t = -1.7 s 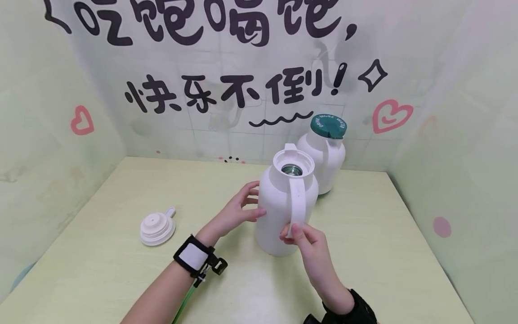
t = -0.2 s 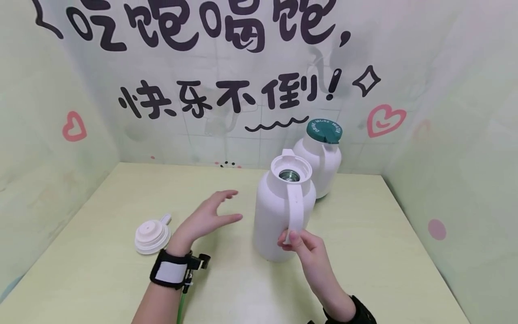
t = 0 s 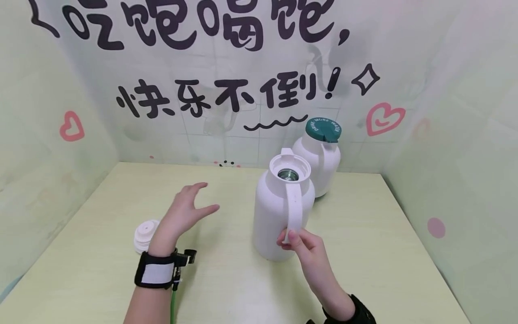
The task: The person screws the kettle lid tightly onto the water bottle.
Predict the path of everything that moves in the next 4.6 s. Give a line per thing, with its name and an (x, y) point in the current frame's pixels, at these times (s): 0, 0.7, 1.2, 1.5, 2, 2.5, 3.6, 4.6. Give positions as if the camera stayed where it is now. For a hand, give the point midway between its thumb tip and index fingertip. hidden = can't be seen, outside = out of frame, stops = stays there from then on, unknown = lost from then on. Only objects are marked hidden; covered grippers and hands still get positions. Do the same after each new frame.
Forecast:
white kettle lid with lever tab: (149, 236) (149, 236) (155, 234) (156, 234) (163, 231) (169, 214) (183, 196) (208, 189)
left hand: (205, 195) (164, 216) (153, 225) (154, 226) (164, 216) (169, 203) (180, 190) (202, 186)

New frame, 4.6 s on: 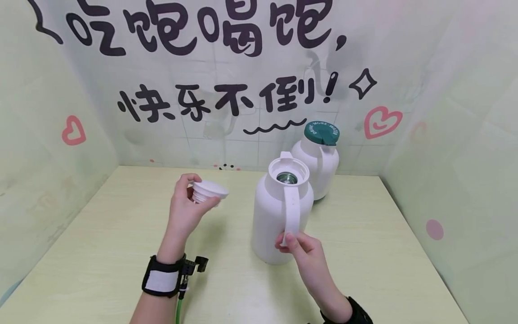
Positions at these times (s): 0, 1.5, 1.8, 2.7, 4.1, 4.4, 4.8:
white kettle lid with lever tab: (208, 192) (246, 145) (263, 142) (289, 157) (290, 165) stops
left hand: (202, 189) (236, 145) (254, 144) (279, 157) (279, 169) (276, 166) (270, 155)

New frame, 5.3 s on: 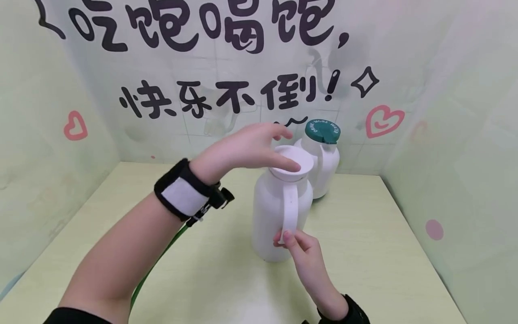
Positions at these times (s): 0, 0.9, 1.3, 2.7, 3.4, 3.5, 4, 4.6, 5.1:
left hand: (288, 152) (289, 167) (291, 165) (299, 164) (294, 167) (294, 166) (291, 165) (288, 168) (302, 155)

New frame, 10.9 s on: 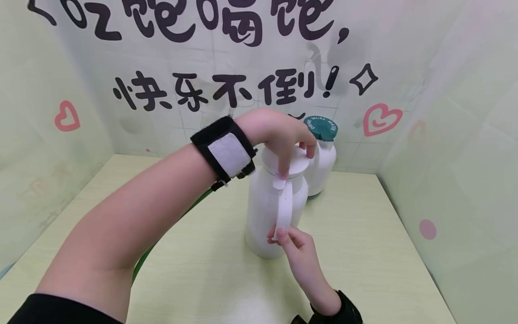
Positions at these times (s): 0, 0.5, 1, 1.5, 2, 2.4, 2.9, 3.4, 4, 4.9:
left hand: (289, 168) (296, 164) (293, 158) (291, 159) (288, 162) (286, 164) (287, 164) (286, 164) (292, 154) (290, 162)

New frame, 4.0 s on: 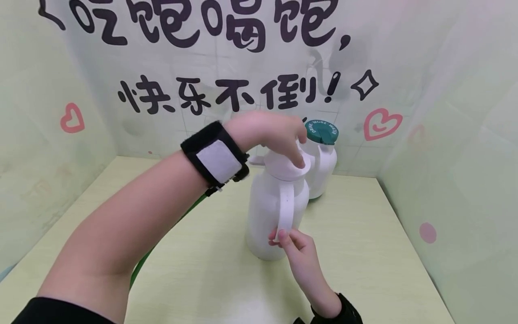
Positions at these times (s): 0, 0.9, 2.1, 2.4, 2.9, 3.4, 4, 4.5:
left hand: (294, 158) (292, 165) (290, 169) (290, 166) (289, 167) (291, 167) (301, 158) (293, 169)

